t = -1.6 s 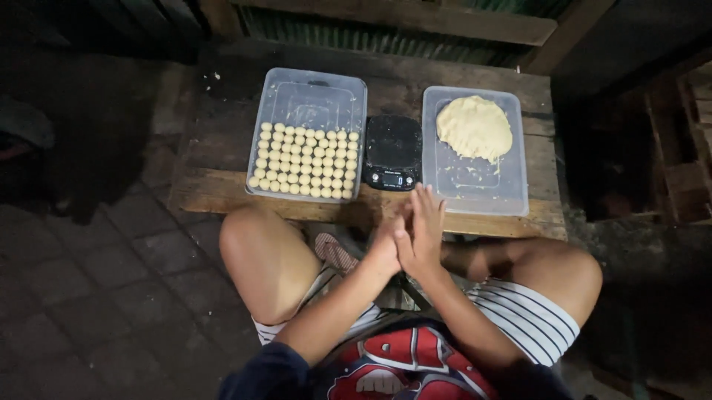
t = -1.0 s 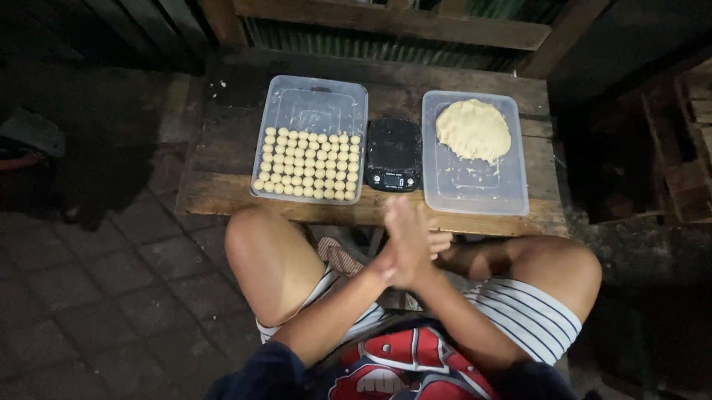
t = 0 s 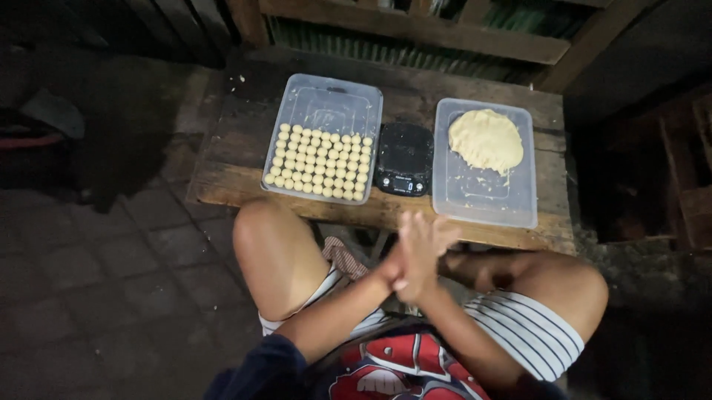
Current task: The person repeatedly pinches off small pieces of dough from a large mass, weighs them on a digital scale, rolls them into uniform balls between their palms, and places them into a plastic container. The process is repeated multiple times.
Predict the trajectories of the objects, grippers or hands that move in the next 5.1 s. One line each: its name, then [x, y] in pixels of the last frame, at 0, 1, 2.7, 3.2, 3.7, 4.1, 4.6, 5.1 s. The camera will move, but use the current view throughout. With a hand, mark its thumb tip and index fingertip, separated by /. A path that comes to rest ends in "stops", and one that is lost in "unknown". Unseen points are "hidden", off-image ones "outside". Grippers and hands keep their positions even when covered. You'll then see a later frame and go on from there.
left hand: [436, 230]/[418, 221] [433, 223]/[445, 226] [461, 247]/[466, 242] [448, 249]/[448, 238] [447, 249]/[454, 230] [448, 253]/[461, 236] [450, 255]/[461, 235] [419, 272]/[437, 236]
right hand: [404, 265]/[425, 208] [413, 291]/[416, 232] [453, 297]/[475, 233] [442, 294]/[465, 230] [437, 281]/[467, 225] [437, 293]/[468, 221] [420, 301]/[435, 236] [426, 274]/[445, 215]

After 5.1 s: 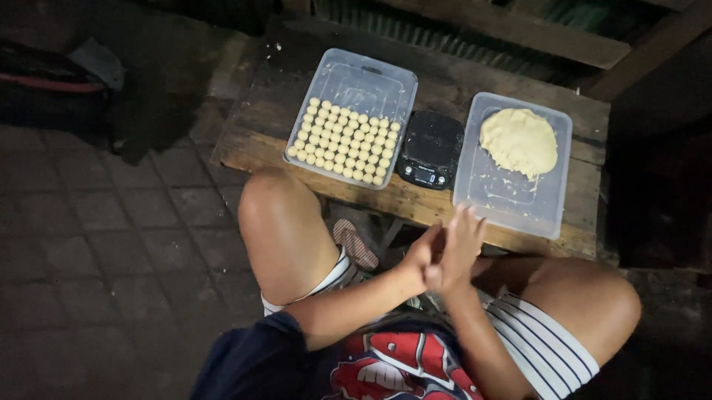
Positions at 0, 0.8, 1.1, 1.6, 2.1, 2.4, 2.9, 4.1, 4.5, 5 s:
left hand: [428, 261]/[453, 228] [427, 204]/[421, 200] [406, 141]/[402, 154] [400, 115]/[398, 111] [402, 114]/[401, 115] [400, 113]/[398, 116] [439, 94]/[440, 87] [325, 289]/[319, 274] [284, 231]/[285, 226] [423, 178]/[407, 178]
right hand: [435, 264]/[464, 207] [493, 200]/[515, 198] [490, 195]/[515, 193] [487, 197]/[511, 194] [486, 197]/[508, 194] [486, 197]/[509, 194] [487, 200]/[510, 196] [496, 200]/[514, 194] [494, 199]/[519, 195] [487, 199]/[512, 195]

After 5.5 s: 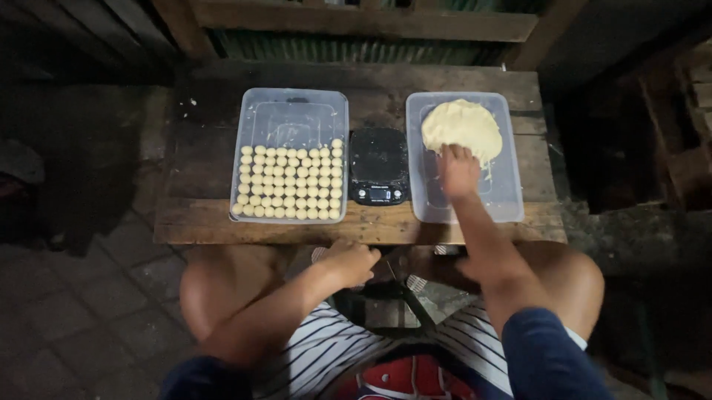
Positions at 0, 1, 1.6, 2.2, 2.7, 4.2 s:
small irregular dough piece: hidden hidden hidden [411, 151] [385, 169] [383, 168]
right hand: [438, 162]/[444, 147] [464, 131]/[466, 130] [442, 146]/[449, 137] [406, 152]/[419, 145] [383, 175]/[387, 169] [439, 202]/[441, 204]

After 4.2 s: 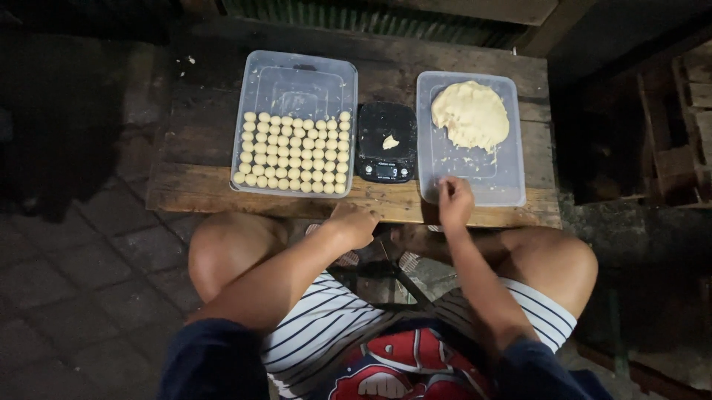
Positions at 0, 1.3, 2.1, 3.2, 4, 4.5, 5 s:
left hand: [374, 234]/[365, 224] [372, 229]/[364, 220] [368, 230]/[363, 217] [369, 229]/[366, 213] [370, 225]/[364, 213] [385, 165]/[409, 176] [445, 211]/[458, 206]
right hand: [443, 179]/[445, 181] [402, 130]/[400, 133] [457, 129]/[463, 126] [391, 137]/[395, 140] [386, 139]/[386, 136] [391, 210]/[387, 206] [419, 293]/[428, 217]

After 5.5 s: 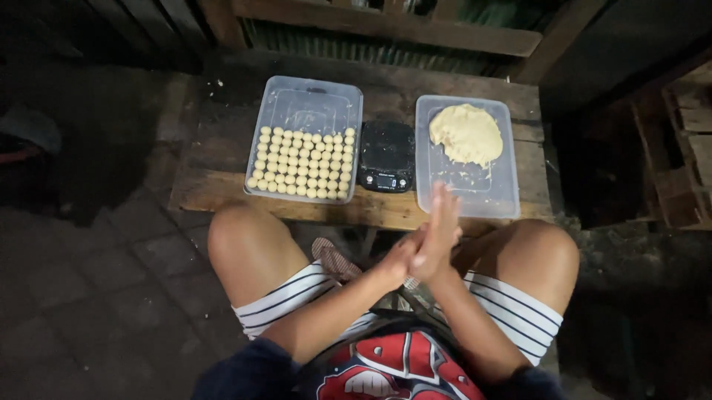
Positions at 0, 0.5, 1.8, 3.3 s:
left hand: [423, 212]/[441, 211] [383, 225]/[410, 207] [411, 232]/[425, 213] [400, 194]/[424, 186]
right hand: [404, 273]/[422, 202] [389, 263]/[406, 194] [416, 248]/[433, 198] [395, 256]/[422, 188]

